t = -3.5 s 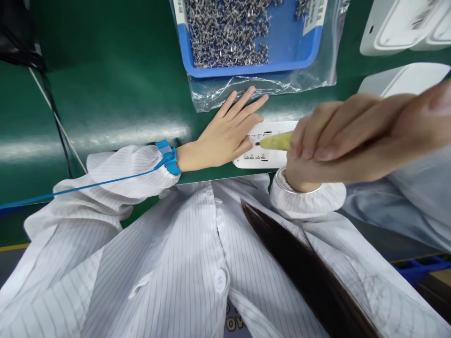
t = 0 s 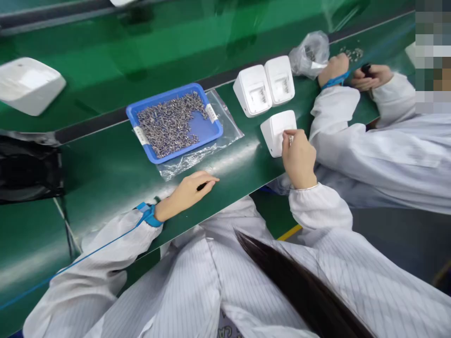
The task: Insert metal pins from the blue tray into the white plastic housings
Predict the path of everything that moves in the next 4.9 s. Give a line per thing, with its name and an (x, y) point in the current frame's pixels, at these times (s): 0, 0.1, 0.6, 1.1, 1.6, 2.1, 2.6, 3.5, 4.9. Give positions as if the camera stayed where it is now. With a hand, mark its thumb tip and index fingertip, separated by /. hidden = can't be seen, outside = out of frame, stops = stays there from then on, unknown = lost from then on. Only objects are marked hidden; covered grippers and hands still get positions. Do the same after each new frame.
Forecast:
white plastic housing: (278, 132) (278, 133) (226, 179) (229, 177) (230, 178) (230, 177) (228, 183) (233, 179) (94, 88)
left hand: (214, 183)/(219, 185) (217, 189)/(223, 177) (222, 205)/(219, 165) (218, 204)/(222, 166) (218, 204)/(222, 167) (217, 202)/(221, 168) (216, 187)/(221, 164) (216, 192)/(220, 163) (143, 86)/(108, 67)
right hand: (277, 140)/(277, 136) (281, 146)/(282, 143) (216, 190)/(216, 189) (212, 185)/(216, 186) (213, 186)/(217, 186) (211, 185)/(217, 186) (213, 149)/(196, 170) (205, 196)/(220, 207) (195, 119)/(198, 120)

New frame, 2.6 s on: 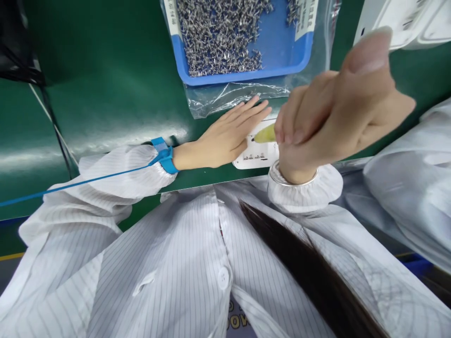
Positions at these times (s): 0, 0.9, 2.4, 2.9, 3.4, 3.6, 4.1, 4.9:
yellow-handled screwdriver: (266, 135) (253, 144) hidden hidden hidden hidden (335, 154) hidden
white plastic housing: (262, 146) (268, 143) outside stops
white plastic housing: hidden hidden (418, 98) (418, 98) (418, 98) (418, 98) (418, 98) (271, 135)
right hand: (329, 65)/(250, 107) (252, 155)/(251, 173) outside/(277, 6) unknown

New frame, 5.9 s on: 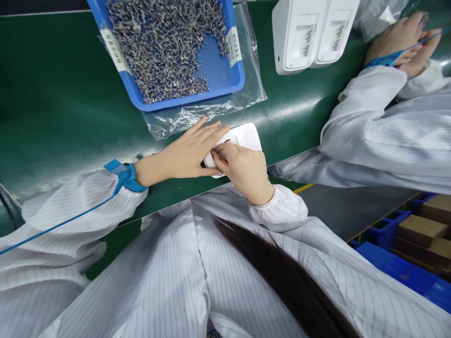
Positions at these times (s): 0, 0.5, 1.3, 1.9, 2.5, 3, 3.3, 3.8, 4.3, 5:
yellow-handled screwdriver: hidden hidden (220, 148) (219, 142) (216, 156) (232, 131) (243, 115) (259, 90) hidden hidden
white plastic housing: (234, 147) (234, 148) (225, 154) (226, 154) (233, 150) (234, 142) hidden hidden hidden hidden
left hand: (224, 175)/(232, 129) (226, 177)/(234, 130) (221, 152)/(230, 128) (224, 154)/(230, 132) (217, 161)/(226, 128) (237, 165)/(229, 62) unknown
right hand: (215, 152)/(222, 154) (215, 153)/(220, 153) (255, 102)/(221, 141) (271, 74)/(247, 134) (228, 220)/(239, 212) (213, 51)/(209, 36) (201, 46)/(196, 38) (197, 47)/(197, 44) (210, 33)/(211, 38) (203, 47)/(209, 52)

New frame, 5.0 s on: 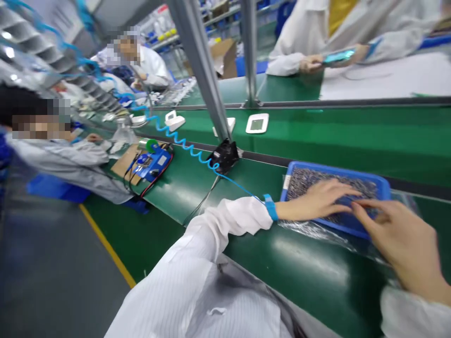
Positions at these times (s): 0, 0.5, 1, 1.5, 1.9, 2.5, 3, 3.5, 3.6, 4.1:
white plastic housing: outside outside outside outside outside (344, 313) (348, 301) (351, 300) (353, 300) (356, 301)
left hand: (353, 209)/(359, 196) (343, 233)/(360, 230) (339, 259)/(344, 256) (328, 265)/(318, 262) (331, 259)/(338, 259) (322, 304)/(356, 278) (328, 296)/(340, 267) (321, 305)/(351, 271) stops

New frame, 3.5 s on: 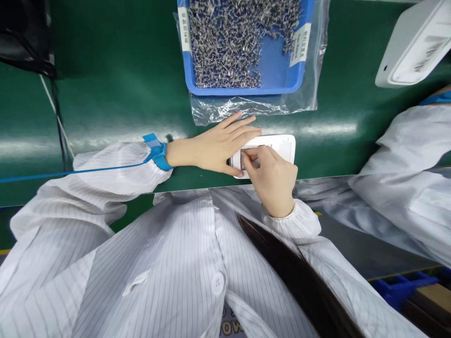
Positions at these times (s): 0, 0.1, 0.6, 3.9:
right hand: (245, 153)/(249, 157) (245, 152)/(249, 156) (246, 153)/(249, 155) (279, 37)/(277, 42)

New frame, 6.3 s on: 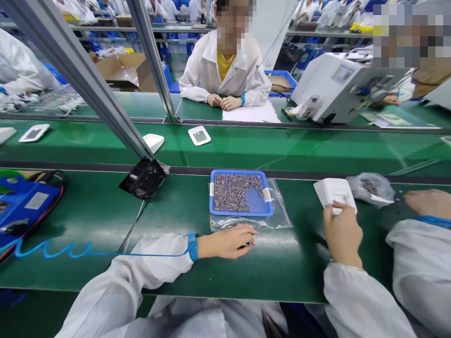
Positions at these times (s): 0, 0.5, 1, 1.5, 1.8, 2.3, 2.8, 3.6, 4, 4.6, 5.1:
yellow-handled screwdriver: hidden hidden hidden hidden hidden hidden hidden (248, 238) (247, 233) (246, 236) (273, 244)
white plastic housing: (335, 195) (285, 252) (260, 252) (258, 248) (259, 247) (259, 245) (258, 245) (252, 247) (250, 246) (252, 245) (262, 251)
left hand: (251, 249)/(253, 247) (254, 277)/(268, 244) (253, 272)/(266, 229) (252, 273)/(264, 229) (253, 272)/(263, 228) (253, 273)/(264, 230) (257, 272)/(264, 232) (250, 243)/(260, 228) (250, 244)/(260, 232) (251, 252)/(260, 231) (259, 260)/(269, 232)
right hand: (322, 210)/(328, 208) (269, 262)/(271, 263) (255, 254)/(255, 252) (253, 244)/(254, 243) (250, 246)/(251, 246) (251, 244)/(253, 245) (250, 243)/(252, 247) (287, 222)/(260, 236) (284, 215)/(258, 229) (276, 232)/(264, 252) (298, 266)/(285, 274)

